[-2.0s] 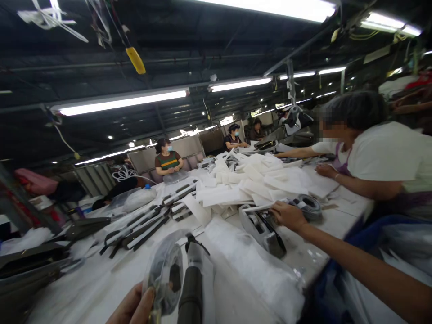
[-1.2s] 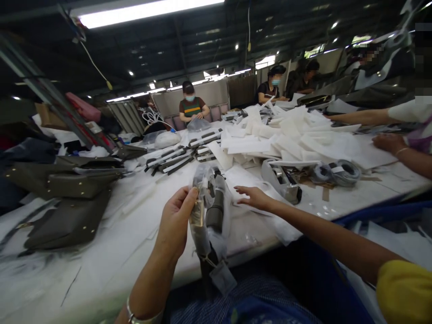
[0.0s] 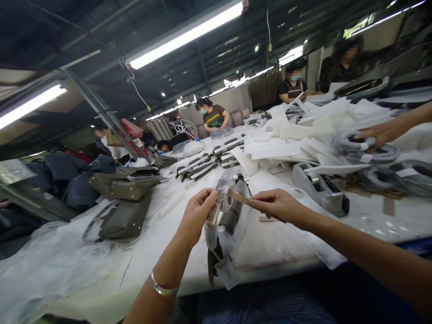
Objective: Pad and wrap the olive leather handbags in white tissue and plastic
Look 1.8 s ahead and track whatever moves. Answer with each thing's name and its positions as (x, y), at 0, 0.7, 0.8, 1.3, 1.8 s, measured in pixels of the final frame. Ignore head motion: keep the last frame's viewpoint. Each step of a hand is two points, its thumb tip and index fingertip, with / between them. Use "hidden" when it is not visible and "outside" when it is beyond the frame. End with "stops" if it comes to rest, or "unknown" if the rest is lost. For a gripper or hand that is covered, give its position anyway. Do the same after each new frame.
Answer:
piece of clear tape: (238, 196) (228, 191) (230, 192) (233, 194) (234, 196)
left hand: (219, 191)/(223, 197) (230, 201)/(233, 192) (231, 201)/(235, 193) (230, 196)/(233, 190) (232, 195)/(229, 194)
right hand: (249, 203)/(249, 207) (233, 188)/(232, 202) (231, 190)/(231, 200) (233, 196)/(231, 203) (246, 191)/(238, 194)

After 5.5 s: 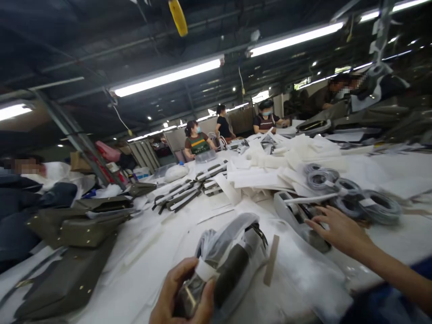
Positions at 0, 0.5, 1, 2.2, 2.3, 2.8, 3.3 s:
folded olive handbag with plastic-wrapped handle: hidden hidden (219, 266) (228, 258) (229, 258) (233, 250) (237, 249)
piece of clear tape: hidden (306, 212) (324, 249) (211, 273) (212, 273) (213, 267) (218, 270)
right hand: (306, 221)/(311, 222) (313, 218)/(311, 219) (318, 242)/(321, 250) (217, 281)/(224, 297) (218, 282)/(226, 298) (220, 277)/(221, 293) (223, 278)/(217, 267)

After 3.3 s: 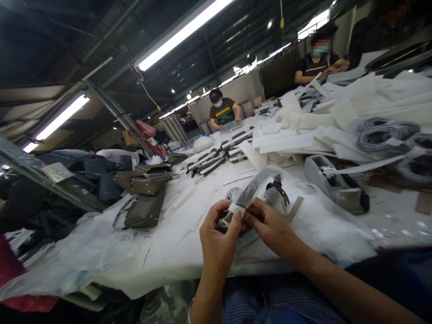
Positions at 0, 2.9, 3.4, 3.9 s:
folded olive handbag with plastic-wrapped handle: (255, 200) (210, 163) stops
left hand: (238, 212)/(231, 205) (219, 174)/(215, 170) (209, 167)/(207, 165) (207, 161)/(206, 161)

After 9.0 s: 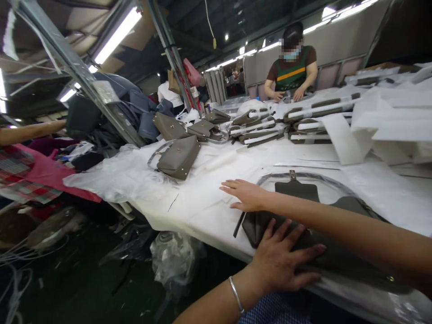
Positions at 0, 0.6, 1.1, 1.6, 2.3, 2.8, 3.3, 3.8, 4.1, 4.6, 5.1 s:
olive leather handbag with gold clasp: (311, 229) (317, 235) (301, 226) (300, 226) (303, 224) stops
white tissue sheet: (216, 184) (216, 187) (301, 221) (307, 224) (315, 222) (316, 223) (315, 223) (318, 226) (313, 223) (310, 220) (312, 224)
left hand: (325, 283)/(325, 248) (316, 275)/(321, 246) (312, 270)/(318, 253) (311, 269)/(311, 255) (304, 230)/(304, 210) (302, 232)/(303, 215) (302, 232)/(303, 216) (304, 239)/(299, 217) (293, 235)/(292, 213) (291, 232)/(298, 221) (290, 242)/(295, 221)
right hand: (233, 207)/(221, 190) (239, 175)/(221, 166) (321, 258)/(303, 230) (323, 252)/(294, 223) (324, 245)/(306, 222) (327, 243)/(311, 231) (328, 246)/(310, 236) (326, 243)/(302, 222) (319, 247)/(297, 212) (316, 240)/(296, 215) (330, 265)/(302, 220)

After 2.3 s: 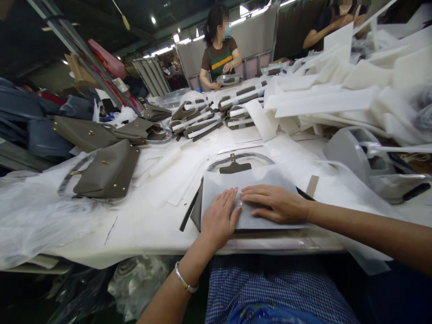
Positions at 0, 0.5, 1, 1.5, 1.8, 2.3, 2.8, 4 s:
white tissue sheet: (246, 198) (247, 198) (245, 199) (248, 201) (244, 198) (242, 194) (243, 196) (237, 178)
left hand: (240, 208)/(238, 190) (239, 210)/(239, 194) (239, 210)/(239, 195) (240, 216)/(236, 198) (233, 216)/(231, 196) (230, 214)/(236, 201) (231, 224)/(233, 202) (224, 188)/(227, 182)
right hand: (253, 216)/(240, 201) (254, 213)/(244, 207) (255, 216)/(243, 212) (254, 214)/(237, 202) (249, 220)/(231, 195) (248, 214)/(233, 197) (258, 231)/(236, 200) (258, 195)/(251, 178)

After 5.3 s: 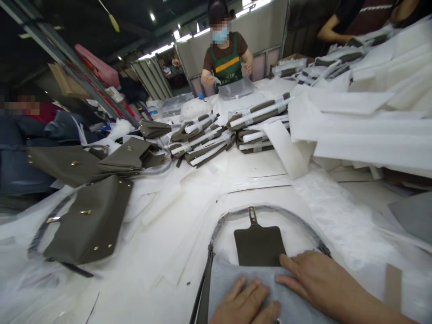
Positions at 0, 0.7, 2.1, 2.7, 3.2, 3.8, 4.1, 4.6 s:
olive leather handbag with gold clasp: (267, 288) (285, 309) outside outside outside outside stops
white tissue sheet: (270, 293) outside stops
white foam strip: (287, 149) (287, 149) (287, 149) (287, 149) (287, 149) (283, 144) (274, 148) (258, 304)
left hand: (271, 314)/(274, 305) outside/(282, 316) outside outside outside outside outside outside
right hand: (278, 276)/(286, 269) (253, 220)/(249, 207) outside outside outside (286, 170)/(300, 150) (285, 179)/(290, 153) outside

